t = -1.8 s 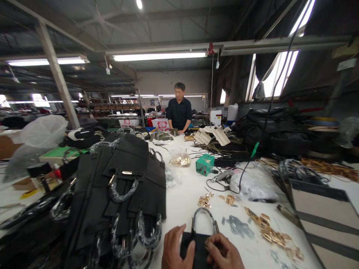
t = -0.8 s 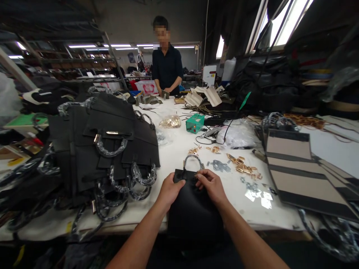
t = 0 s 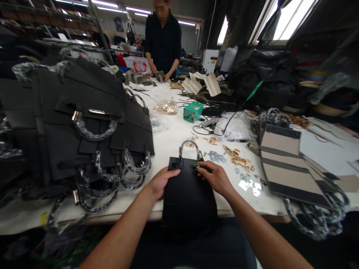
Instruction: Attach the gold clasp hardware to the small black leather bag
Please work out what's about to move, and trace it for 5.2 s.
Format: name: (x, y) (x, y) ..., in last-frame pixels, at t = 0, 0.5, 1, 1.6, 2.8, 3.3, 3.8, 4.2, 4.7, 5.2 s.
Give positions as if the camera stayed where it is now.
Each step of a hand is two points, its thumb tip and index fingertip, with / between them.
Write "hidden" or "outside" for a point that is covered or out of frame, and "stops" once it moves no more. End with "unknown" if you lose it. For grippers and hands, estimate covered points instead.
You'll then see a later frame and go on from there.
small black leather bag: (190, 194) (189, 193) (189, 194) (189, 194) (179, 177) (180, 178) (188, 197) (188, 197) (188, 198) (185, 185)
gold twist-lock clasp: (197, 167) (193, 166) (191, 166) (192, 170) hidden hidden (190, 169) (189, 169) stops
left hand: (180, 173)/(184, 168) (179, 174)/(183, 170) (179, 174)/(182, 170) (180, 175)/(182, 171) (175, 182)/(181, 176) (176, 178)/(182, 172) (180, 176)/(182, 171) (180, 175)/(183, 171) (180, 175)/(182, 171) (176, 178)/(181, 170)
right hand: (199, 168)/(196, 166) (195, 167)/(191, 165) (194, 169)/(190, 171) (194, 171)/(189, 170) (189, 174)/(185, 176) (189, 172)/(187, 175) (191, 171)/(188, 171) (191, 169)/(188, 170) (191, 172)/(191, 175) (190, 170)/(186, 171)

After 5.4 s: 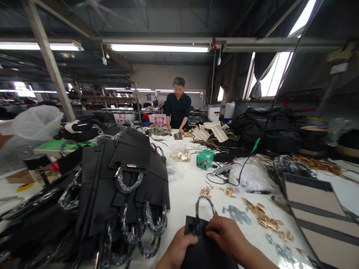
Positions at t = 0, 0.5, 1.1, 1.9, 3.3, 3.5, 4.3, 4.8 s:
small black leather bag: (205, 250) (201, 246) (199, 243) (201, 240) (200, 239) (201, 243) (208, 246) (210, 253)
gold twist-lock clasp: (207, 229) (205, 231) hidden hidden hidden (208, 232) (211, 233) (212, 234)
left hand: (197, 241)/(201, 231) (196, 240)/(199, 234) (195, 240)/(199, 231) (195, 242)/(201, 233) (197, 240)/(201, 232) (200, 237)/(200, 225) (201, 229)/(198, 228) (200, 225)/(192, 219)
right hand: (211, 234)/(208, 235) (210, 233)/(206, 233) (208, 233)/(206, 235) (211, 234)/(208, 237) (209, 235)/(208, 237) (211, 237)/(206, 227) (220, 246)/(216, 229) (222, 246)/(216, 232)

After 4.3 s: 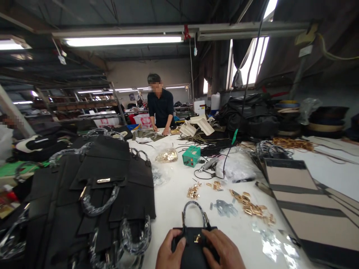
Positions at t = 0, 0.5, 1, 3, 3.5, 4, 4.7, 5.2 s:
small black leather bag: (195, 254) (196, 262) outside outside (187, 267) (181, 263) outside outside
gold twist-lock clasp: (197, 239) (197, 241) (197, 244) (187, 237) hidden hidden hidden hidden
small gold strap loop: hidden hidden hidden hidden hidden (173, 255) (175, 243) (174, 244)
left hand: (185, 238)/(184, 236) (183, 235)/(177, 228) (174, 241)/(180, 241) (168, 233)/(176, 236) unknown

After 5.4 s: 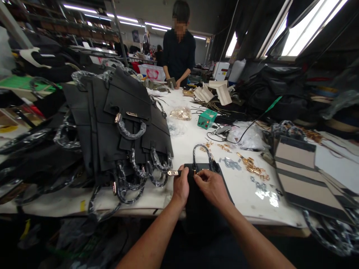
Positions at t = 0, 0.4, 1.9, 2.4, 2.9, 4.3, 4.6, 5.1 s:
small black leather bag: (201, 202) (201, 202) (203, 203) (202, 202) (202, 202) (207, 200) (211, 200) (211, 197)
left hand: (186, 168)/(191, 169) (187, 168)/(191, 169) (189, 170)/(192, 175) (189, 169)/(192, 174) (188, 169)/(192, 173) (188, 167)/(190, 166) (193, 164)/(192, 165) (195, 161)/(194, 166)
right hand: (196, 176)/(196, 181) (194, 175)/(195, 179) (195, 175)/(194, 177) (195, 175)/(193, 174) (195, 175)/(192, 173) (212, 188)/(211, 191) (240, 181)/(239, 184) (253, 165)/(252, 164)

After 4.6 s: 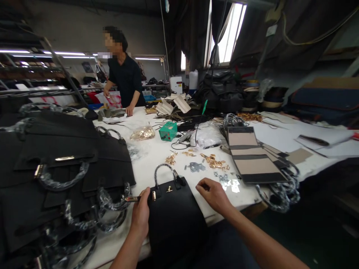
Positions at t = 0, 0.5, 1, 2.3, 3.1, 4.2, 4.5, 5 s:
small black leather bag: (176, 220) (176, 217) (176, 220) (170, 227) outside outside outside outside
gold twist-lock clasp: (169, 189) (170, 188) (170, 189) (162, 201) outside outside outside outside
small gold strap loop: (154, 195) (155, 194) (154, 195) (148, 213) hidden hidden hidden outside
small gold strap loop: hidden (212, 160) (214, 159) (170, 184) hidden (159, 227) (166, 230) (156, 254)
left hand: (149, 189)/(152, 189) (151, 185)/(155, 189) (150, 187)/(155, 193) (142, 207)/(147, 206) outside/(144, 228) unknown
right hand: (198, 187)/(199, 190) (213, 164)/(213, 163) (216, 161)/(214, 163) (171, 186)/(172, 184) (132, 251)/(137, 239) (163, 232)/(162, 233) (169, 243)/(169, 242) (161, 258)/(159, 261)

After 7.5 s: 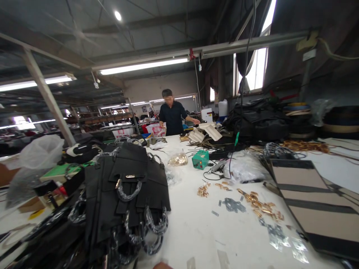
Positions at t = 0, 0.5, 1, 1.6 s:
small black leather bag: hidden hidden outside (194, 264)
gold twist-lock clasp: hidden hidden outside (188, 211)

